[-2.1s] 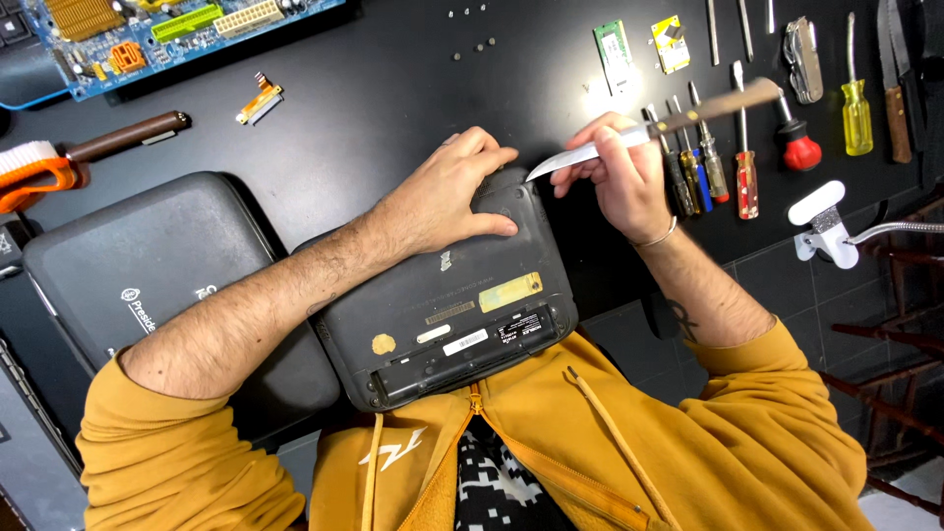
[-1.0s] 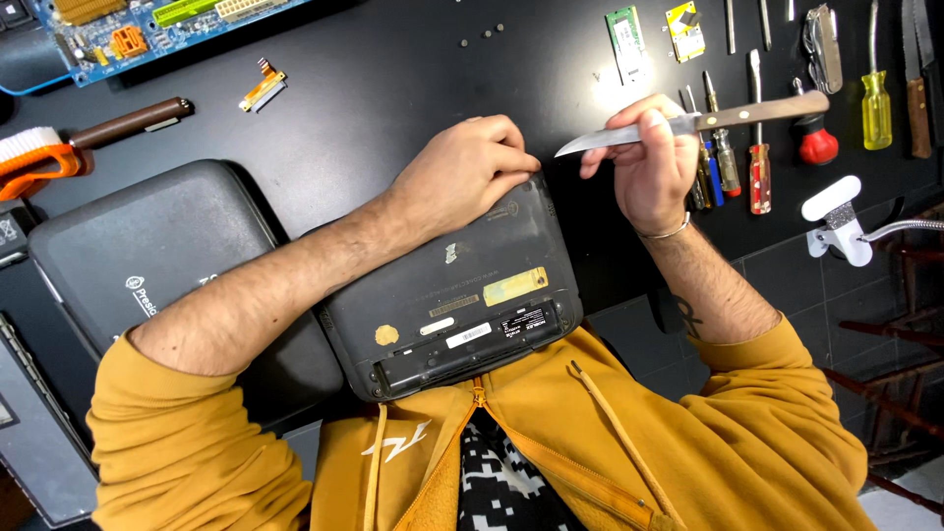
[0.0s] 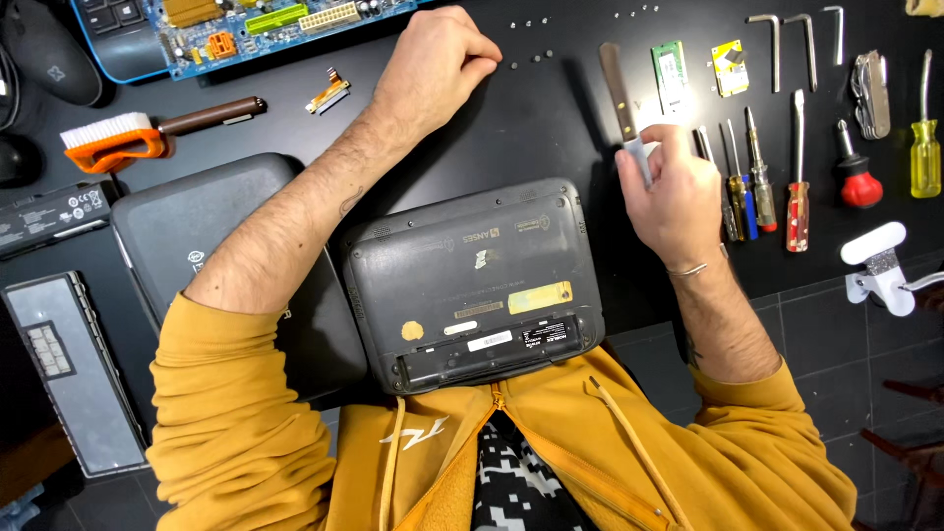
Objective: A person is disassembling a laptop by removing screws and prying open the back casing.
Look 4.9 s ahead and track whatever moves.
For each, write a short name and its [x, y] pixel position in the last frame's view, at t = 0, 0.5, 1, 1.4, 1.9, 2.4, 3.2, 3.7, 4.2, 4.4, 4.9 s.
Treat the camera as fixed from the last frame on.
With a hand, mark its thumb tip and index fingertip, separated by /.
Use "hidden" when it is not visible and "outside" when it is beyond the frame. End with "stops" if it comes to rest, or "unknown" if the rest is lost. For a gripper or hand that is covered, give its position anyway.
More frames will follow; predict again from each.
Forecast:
wooden-handled knife: [633, 145] [621, 144] [629, 120] stops
blue-handled screwdriver: [742, 195] [742, 195] [742, 195] [782, 163] [815, 137] [631, 165] [613, 151] [597, 179] [583, 206] [577, 216] hidden
left hand: [488, 61]/[502, 62] [492, 59]/[499, 63] [481, 63]/[494, 48] [515, 160]/[558, 98] [556, 148]/[566, 90] [601, 188]/[594, 187] [582, 182]/[571, 193] [585, 184]/[577, 188] [577, 186]/[569, 190] [578, 194]/[565, 187] [587, 196]/[586, 193]
right hand: [626, 153]/[647, 143] [617, 167]/[641, 171] [732, 180]/[745, 182] [743, 187]/[760, 193] [780, 151]/[799, 156] [580, 191]/[629, 192] [570, 174]/[616, 162] [576, 182]/[650, 177] [631, 185]/[584, 193] [594, 228]/[603, 181] [616, 183]/[576, 178]

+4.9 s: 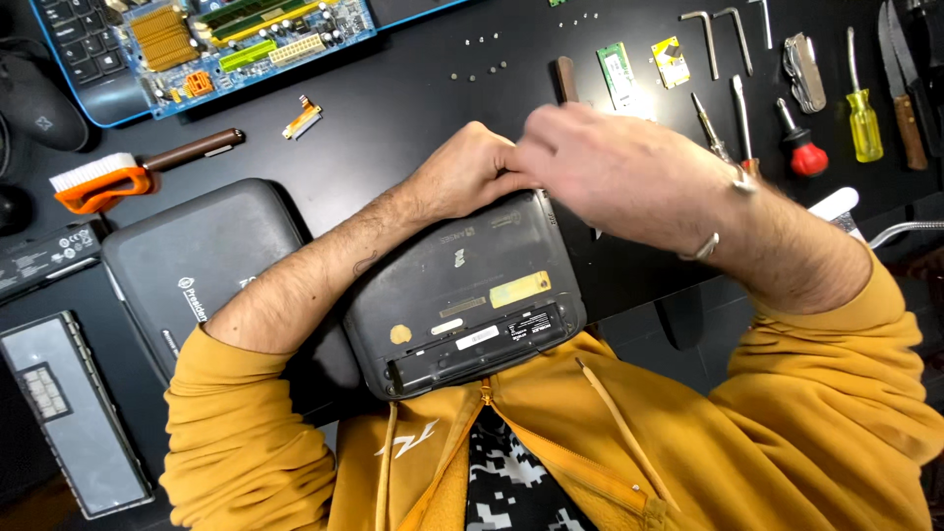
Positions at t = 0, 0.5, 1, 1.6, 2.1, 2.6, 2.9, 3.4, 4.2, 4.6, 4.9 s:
blue-handled screwdriver: hidden hidden hidden hidden hidden [529, 161] hidden hidden [743, 113] [731, 139] [712, 140]
left hand: [547, 184]/[548, 183] [549, 181]/[537, 178] [554, 175]/[534, 176] [561, 191]/[528, 172] [575, 192]/[523, 164] [572, 187]/[517, 162] [555, 187]/[524, 179] [555, 187]/[530, 178] [524, 182]/[536, 174] [519, 182]/[532, 173] [455, 150]/[461, 145]
right hand: [570, 168]/[533, 167] [521, 191]/[569, 156] [574, 160]/[535, 175] [532, 195]/[547, 158] [524, 187]/[550, 155] [523, 179]/[568, 148] [583, 186]/[533, 182] [596, 178]/[507, 182] [719, 126]/[729, 140] [712, 157]/[737, 166] [691, 175]/[713, 170]

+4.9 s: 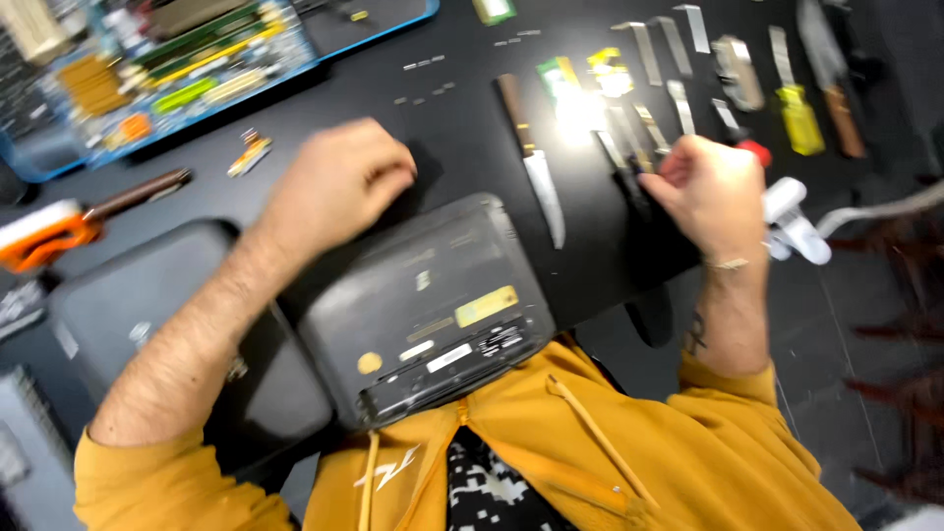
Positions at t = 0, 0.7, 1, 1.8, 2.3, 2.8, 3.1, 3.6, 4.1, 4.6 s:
blue-handled screwdriver: [653, 160] [610, 169] stops
brown pen-shaped tool: [140, 195] [128, 195] [141, 187] [520, 169] [527, 155] [505, 177] [527, 162] [537, 167] [594, 144] [575, 159]
left hand: [409, 184]/[415, 178] [133, 201]/[128, 188] [152, 206]/[142, 195] [501, 183]/[508, 163] [463, 207]/[468, 190] [465, 225]/[467, 201] [463, 224]/[466, 199] [477, 198]/[480, 202] [354, 110]/[340, 130] [372, 78]/[392, 87]
right hand: [642, 186]/[661, 180] [584, 162]/[610, 179] [574, 166]/[597, 183] [502, 192]/[506, 210] [496, 180]/[486, 182] [488, 196]/[484, 190] [498, 179]/[489, 176] [506, 180]/[491, 175] [558, 150]/[540, 157] [540, 167]/[527, 166]

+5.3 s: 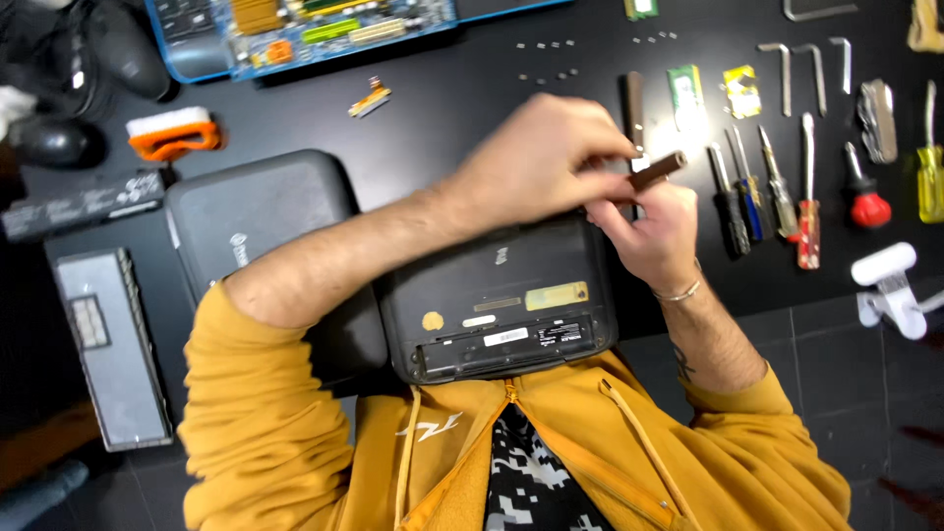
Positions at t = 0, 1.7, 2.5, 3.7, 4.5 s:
brown pen-shaped tool: [646, 176] hidden [294, 121] stops
right hand: [591, 199]/[602, 206] [705, 189]/[699, 199] [598, 289]/[636, 300] [599, 251]/[603, 197] [633, 234]/[631, 230]

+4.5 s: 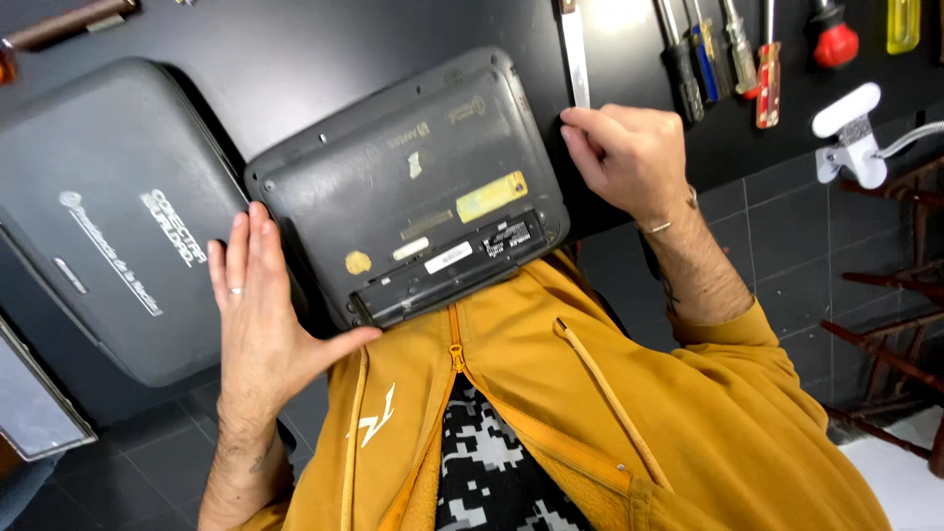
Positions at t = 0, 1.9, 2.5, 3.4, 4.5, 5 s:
wooden-handled knife: [571, 21] hidden [366, 389] [386, 354] [414, 431] [409, 278]
left hand: [383, 335]/[268, 217] [396, 329]/[300, 259] [392, 330]/[301, 259] [388, 331]/[300, 258] [375, 374]/[362, 362] [338, 278]/[338, 271]

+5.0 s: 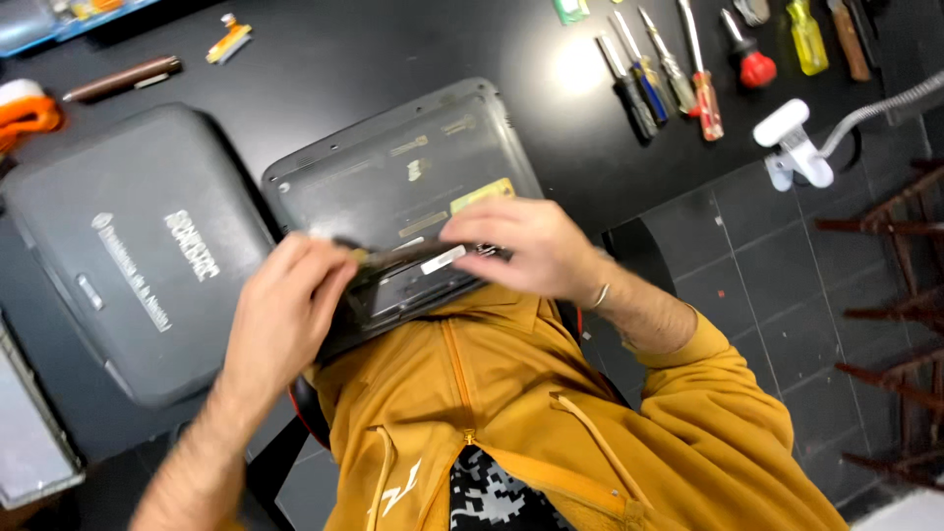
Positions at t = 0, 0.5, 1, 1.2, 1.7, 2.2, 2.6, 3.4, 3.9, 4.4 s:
wooden-handled knife: [420, 252] [396, 191] [396, 199] stops
brown pen-shaped tool: [122, 80] [113, 79] [176, 261] [215, 373] [286, 362] [283, 358] [289, 350] [312, 219] [370, 238] [383, 235]
left hand: [355, 265]/[356, 260] [124, 85]/[107, 90] [210, 246]/[199, 234] [299, 347]/[289, 323] [342, 354]/[338, 329] [342, 350]/[333, 328] [346, 345]/[331, 325] [317, 239]/[314, 206] [354, 254]/[353, 238] [357, 252]/[353, 240]
right hand: [452, 269]/[441, 248] [464, 178]/[456, 160] [470, 195]/[465, 153] [470, 193]/[467, 157] [472, 189]/[471, 158] [472, 188]/[471, 158] [470, 194]/[474, 171] [621, 98]/[618, 92] [667, 99]/[668, 101] [649, 98]/[661, 100]

